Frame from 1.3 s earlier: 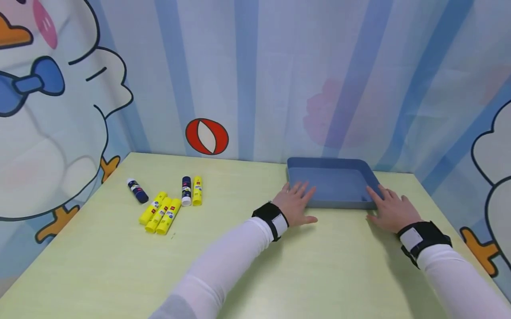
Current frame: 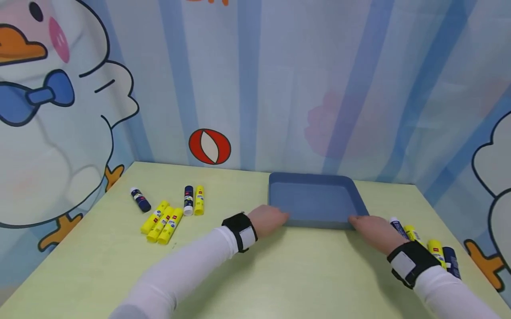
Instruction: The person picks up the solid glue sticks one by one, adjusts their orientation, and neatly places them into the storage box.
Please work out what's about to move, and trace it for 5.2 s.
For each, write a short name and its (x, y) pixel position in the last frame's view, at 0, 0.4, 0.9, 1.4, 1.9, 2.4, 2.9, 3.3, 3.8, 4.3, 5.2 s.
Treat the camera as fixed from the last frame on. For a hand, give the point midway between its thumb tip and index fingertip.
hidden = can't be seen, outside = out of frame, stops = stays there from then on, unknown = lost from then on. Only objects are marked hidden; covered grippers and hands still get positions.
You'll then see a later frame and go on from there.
blue-gray plastic tray: (316, 200) (304, 207) (290, 216) (282, 228) (280, 234) stops
left hand: (280, 214) (266, 223) (249, 237) (234, 252) (232, 259) (239, 232) (232, 216) stops
right hand: (347, 221) (338, 230) (328, 242) (321, 255) (318, 264) (318, 265) (320, 264) (320, 264) (316, 265) (350, 215) (389, 223)

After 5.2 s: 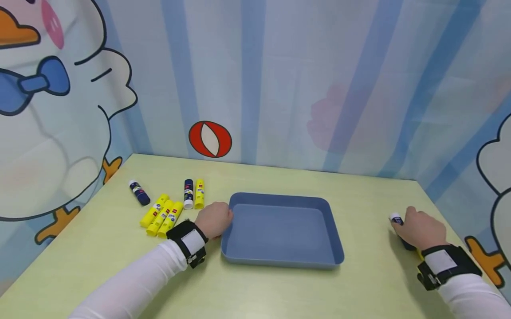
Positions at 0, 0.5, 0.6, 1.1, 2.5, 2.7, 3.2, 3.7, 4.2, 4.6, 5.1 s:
navy glue stick with white base: (402, 230) (399, 230) (398, 230) (396, 226) (318, 209) (311, 209) (301, 208) (296, 211) (285, 220) (282, 232) (283, 232)
left hand: (231, 212) (231, 213) (231, 213) (231, 213) (250, 187) (264, 190) (281, 207) (278, 210) (268, 210) (268, 218) (267, 216)
right hand: (390, 219) (386, 225) (385, 225) (382, 222) (314, 198) (308, 200) (300, 200) (294, 203) (290, 212) (280, 228) (281, 231)

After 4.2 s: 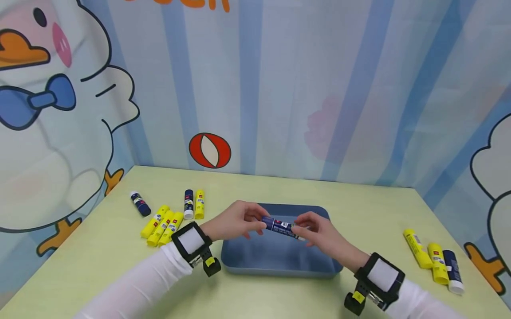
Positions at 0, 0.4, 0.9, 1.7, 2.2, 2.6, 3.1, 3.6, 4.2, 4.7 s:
navy glue stick with white base: (283, 228) (282, 240) (282, 240) (282, 231) (252, 233) (241, 234) (233, 237) stops
left hand: (267, 218) (267, 226) (266, 224) (230, 221) stops
right hand: (289, 219) (279, 236) (280, 238) (278, 226) (251, 229) (242, 229) (237, 230) (237, 230) (259, 243) (310, 219)

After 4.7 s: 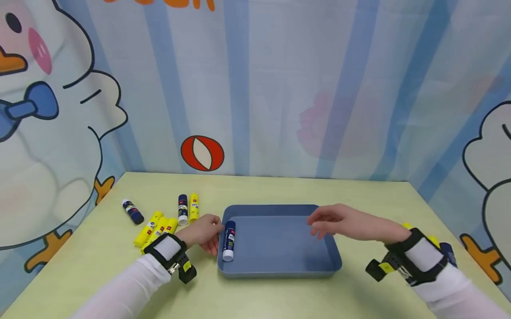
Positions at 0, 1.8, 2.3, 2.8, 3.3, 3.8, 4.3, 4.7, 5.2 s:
yellow glue stick: hidden (411, 242) (405, 233) (365, 210) (323, 213) (296, 212) (289, 217) (289, 228) (284, 237)
left hand: (225, 225) (225, 226) (226, 226) (226, 226) (240, 201) (276, 211) (274, 214) (275, 216) (271, 222)
right hand: (307, 220) (391, 225) (386, 216) (353, 190) (323, 192) (306, 199) (298, 204) (285, 221) (280, 237)

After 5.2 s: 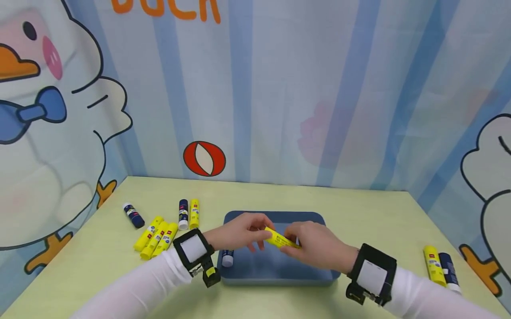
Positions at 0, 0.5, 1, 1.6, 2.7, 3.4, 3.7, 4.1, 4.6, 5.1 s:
yellow glue stick: (284, 242) (293, 229) (291, 227) (257, 237) (239, 246) stops
left hand: (271, 228) (228, 214) (225, 235) stops
right hand: (280, 242) (289, 227) (287, 226) (256, 234) (240, 239) (241, 239) (243, 238) (258, 236) (329, 232) (420, 240)

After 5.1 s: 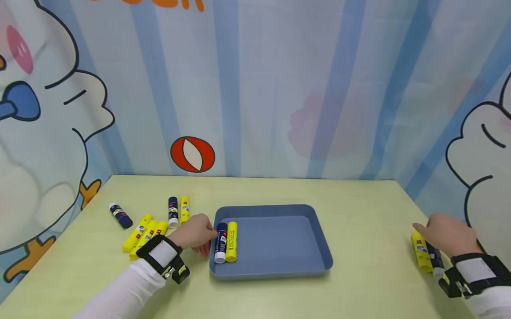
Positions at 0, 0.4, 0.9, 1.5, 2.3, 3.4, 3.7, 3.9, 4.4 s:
yellow glue stick: (422, 252) (422, 252) (415, 250) (410, 242) (326, 211) (248, 242) (246, 240) (244, 239) (242, 242)
right hand: (408, 228) (410, 235) (399, 237) (392, 232) (314, 202) (245, 229) stops

